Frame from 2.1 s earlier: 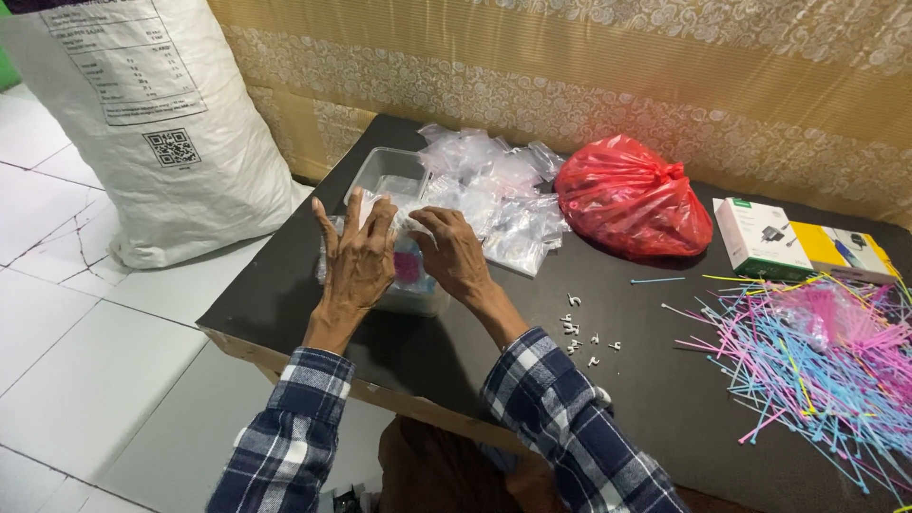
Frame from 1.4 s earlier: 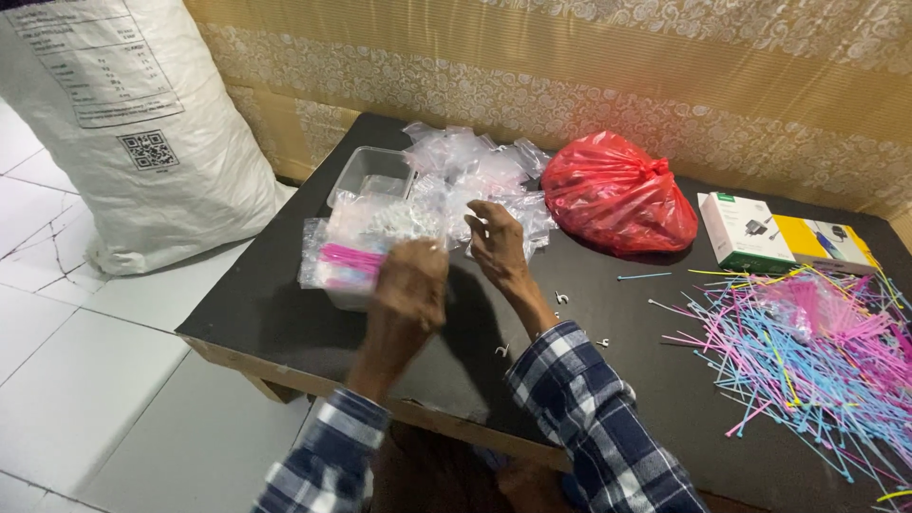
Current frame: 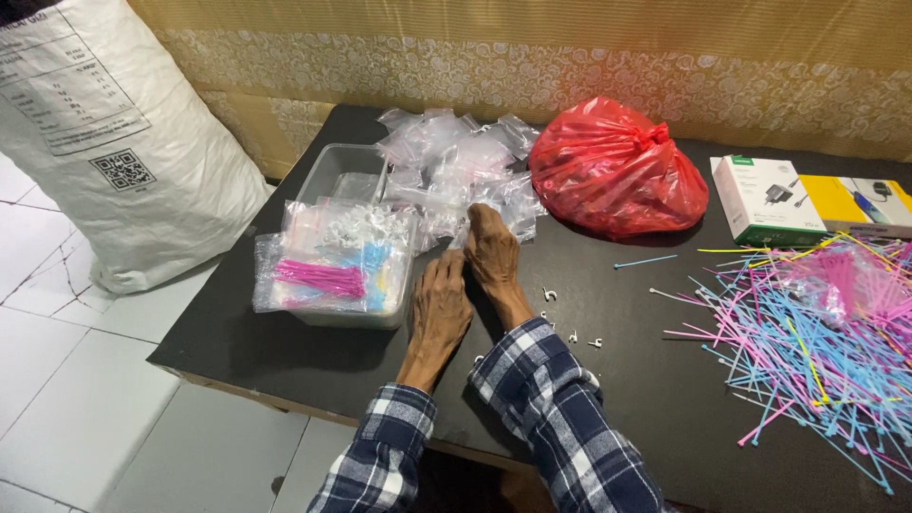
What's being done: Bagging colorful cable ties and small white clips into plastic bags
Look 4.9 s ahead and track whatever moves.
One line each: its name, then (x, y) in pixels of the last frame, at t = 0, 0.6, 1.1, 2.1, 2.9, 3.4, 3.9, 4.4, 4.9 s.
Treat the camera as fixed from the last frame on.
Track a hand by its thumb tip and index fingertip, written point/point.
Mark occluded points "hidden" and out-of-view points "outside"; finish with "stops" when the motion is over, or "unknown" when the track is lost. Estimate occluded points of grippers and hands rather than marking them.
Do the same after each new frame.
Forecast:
small clear zip bag: (465, 221) (479, 223) (470, 223) (525, 243) (642, 302) (674, 323) (661, 312) (666, 318) (762, 340)
left hand: (457, 278)/(463, 251) (458, 287)/(463, 259) (456, 283)/(455, 251) (496, 269)/(459, 231) (643, 309)/(629, 303) (698, 343)/(688, 347) (692, 329)/(691, 334) (707, 341)/(712, 347) (774, 367)/(791, 358)
right hand: (473, 224)/(471, 214) (488, 204)/(485, 211) (475, 206)/(475, 213) (597, 249)/(582, 265) (704, 305)/(712, 302) (707, 327)/(720, 324) (739, 366)/(737, 319) (734, 384)/(728, 378) (840, 379)/(825, 371)

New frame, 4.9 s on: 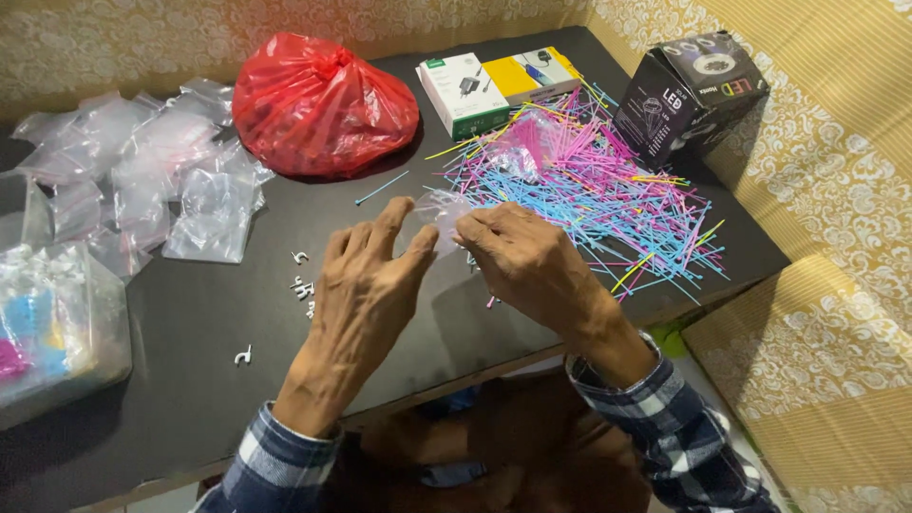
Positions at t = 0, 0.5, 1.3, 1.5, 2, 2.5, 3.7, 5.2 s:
small clear zip bag: (443, 222) (435, 235) (415, 245) (415, 244) (407, 257) (387, 271) (373, 285) (372, 287)
left hand: (423, 246)/(428, 233) (410, 258)/(401, 259) (402, 275)/(379, 260) (396, 269)/(373, 264) (374, 270)/(373, 266) (360, 286)/(354, 281) (344, 301)/(349, 301) (341, 301)/(344, 303)
right hand: (462, 233)/(452, 232) (470, 245)/(454, 236) (515, 235)/(502, 232) (536, 234)/(515, 225) (542, 210)/(523, 203) (488, 213)/(476, 202) (490, 195)/(493, 186) (492, 219)/(488, 213)

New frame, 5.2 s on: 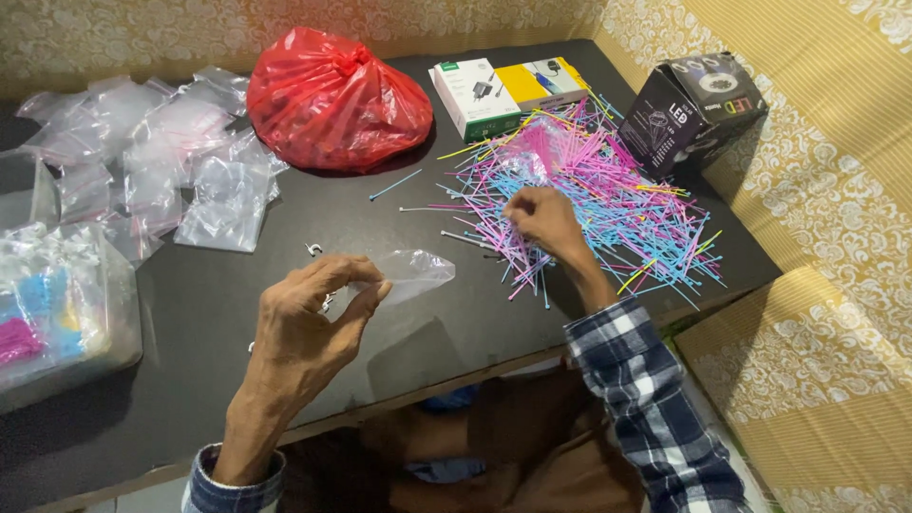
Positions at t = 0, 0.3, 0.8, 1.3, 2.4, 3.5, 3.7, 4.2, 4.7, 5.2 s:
small clear zip bag: (410, 275) (414, 275) (406, 279) (410, 277) (431, 261) (437, 278) (440, 279) (433, 277) (432, 273) (426, 272)
pink cable tie: hidden hidden hidden (516, 190) (454, 248) (435, 275) (429, 273) (417, 276) stops
left hand: (380, 287)/(384, 289) (385, 287)/(390, 288) (377, 289)/(385, 293) (383, 289)/(388, 291) (406, 279)/(411, 275) (418, 275)/(431, 271) (426, 276)/(430, 268) (419, 267)/(426, 265) (415, 272)/(414, 272) (411, 271)/(408, 271)
right hand: (508, 219)/(504, 213) (509, 200)/(504, 179) (500, 211)/(489, 220) (515, 189)/(512, 185) (491, 237)/(486, 248) (448, 258)/(444, 262) (447, 262)/(437, 255) (441, 256)/(443, 256) (519, 247)/(506, 245) (498, 240)/(495, 243)

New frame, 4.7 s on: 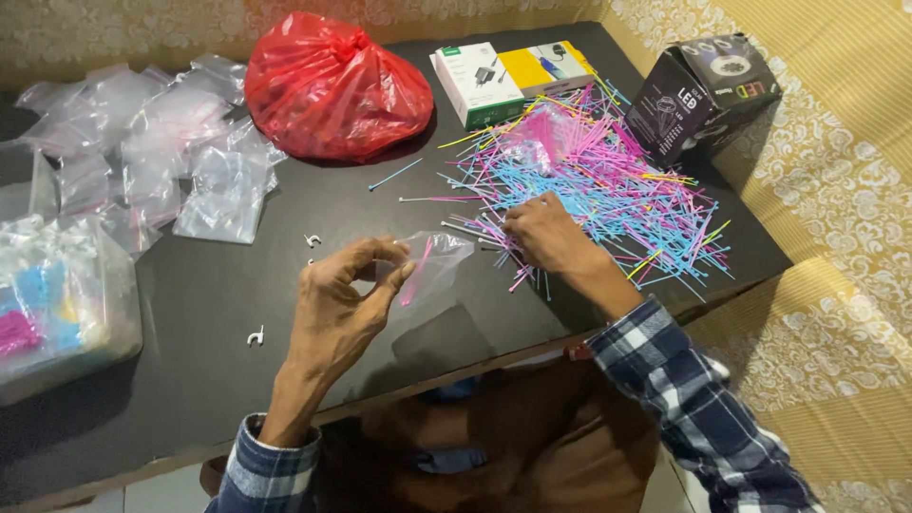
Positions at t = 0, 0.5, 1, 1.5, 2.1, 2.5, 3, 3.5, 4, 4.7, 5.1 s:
small clear zip bag: (429, 265) (423, 264) (413, 263) (426, 255) (441, 274) (443, 254) (450, 216) (445, 191) stops
pink cable tie: (416, 272) (413, 270) (401, 271) (413, 263) (432, 282) (438, 275) hidden hidden hidden hidden hidden
pink cable tie: hidden hidden (498, 209) (489, 181) (431, 250) (443, 265) hidden hidden hidden hidden hidden
pink cable tie: hidden hidden hidden hidden hidden hidden hidden hidden hidden (525, 224) (509, 260)
left hand: (412, 265)/(411, 264) (408, 263)/(405, 263) (397, 266)/(394, 265) (409, 259)/(406, 252) (429, 263)/(431, 263) (423, 248)/(420, 251) (429, 218)/(425, 219) (426, 198)/(425, 197) (429, 201)/(429, 204) stops
right hand: (522, 237)/(508, 236) (500, 231)/(497, 234) (505, 206)/(499, 199) (499, 183)/(492, 169) (450, 246)/(435, 244) (468, 216)/(458, 212) (523, 227)/(517, 225) (524, 224)/(524, 211) (529, 221)/(528, 213) (548, 231)/(531, 226) (526, 252)/(522, 257)

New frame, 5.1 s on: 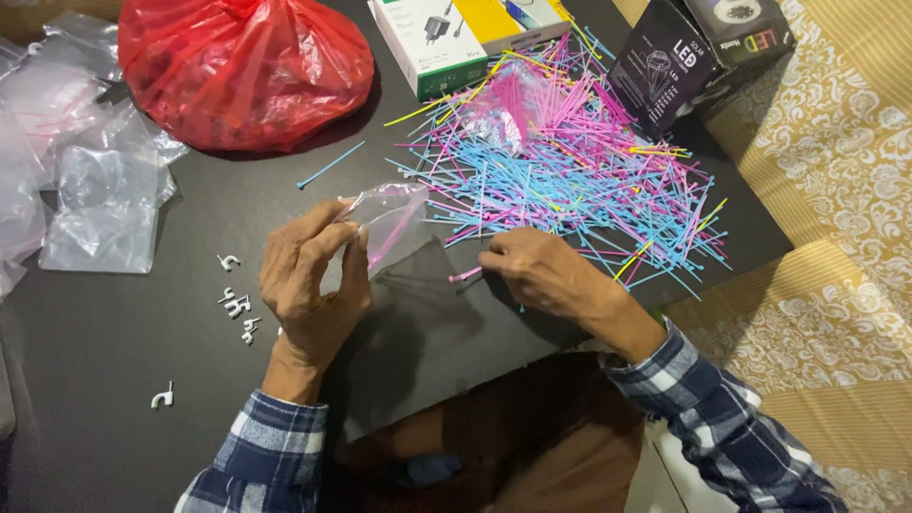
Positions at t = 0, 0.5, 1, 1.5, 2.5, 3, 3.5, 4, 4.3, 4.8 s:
small clear zip bag: (388, 219) (381, 220) (382, 224) (386, 228) (413, 290) (422, 282) (419, 292) (429, 258) stops
pink cable tie: (479, 269) (475, 277) (465, 291) (427, 217) (415, 260) (419, 295) hidden hidden hidden hidden
left hand: (360, 226)/(360, 234) (356, 225)/(354, 231) (355, 227)/(353, 231) (373, 239)/(369, 240) (404, 265)/(401, 270) (398, 259)/(395, 266) (391, 267)/(386, 273) (401, 241)/(397, 245) stops
right hand: (499, 259)/(495, 265) (495, 277)/(486, 278) (487, 273)/(474, 285) (461, 206)/(448, 212) (424, 238)/(418, 248) (402, 223)/(387, 225) (544, 216)/(543, 206) (530, 192)/(525, 185) (561, 175)/(551, 156) (522, 207)/(527, 201)

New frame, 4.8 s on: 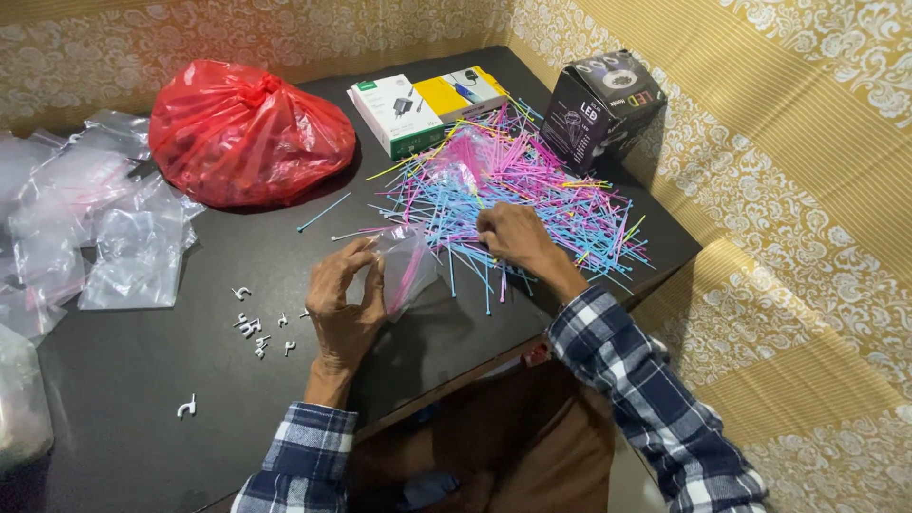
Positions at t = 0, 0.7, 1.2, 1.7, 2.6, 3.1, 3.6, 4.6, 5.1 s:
small clear zip bag: (406, 265) (406, 266) (406, 265) (404, 266) (416, 266) (419, 270) (415, 260) (386, 256) (368, 266)
pink cable tie: hidden hidden (523, 219) (503, 220) (412, 224) (413, 235) (416, 245) (388, 267) hidden
left hand: (380, 261)/(378, 263) (384, 261)/(380, 265) (383, 261)/(381, 264) (382, 263)/(379, 267) (401, 261)/(397, 265) (407, 258)/(404, 262) (405, 264)/(401, 264) (365, 250)/(364, 252) (343, 259)/(341, 263)
right hand: (480, 240)/(484, 235) (526, 225)/(520, 222) (524, 227)/(520, 221) (509, 218)/(500, 202) (413, 209)/(412, 207) (407, 236)/(401, 231) (417, 231)/(421, 223) (445, 213)/(441, 207) (481, 236)/(479, 229)

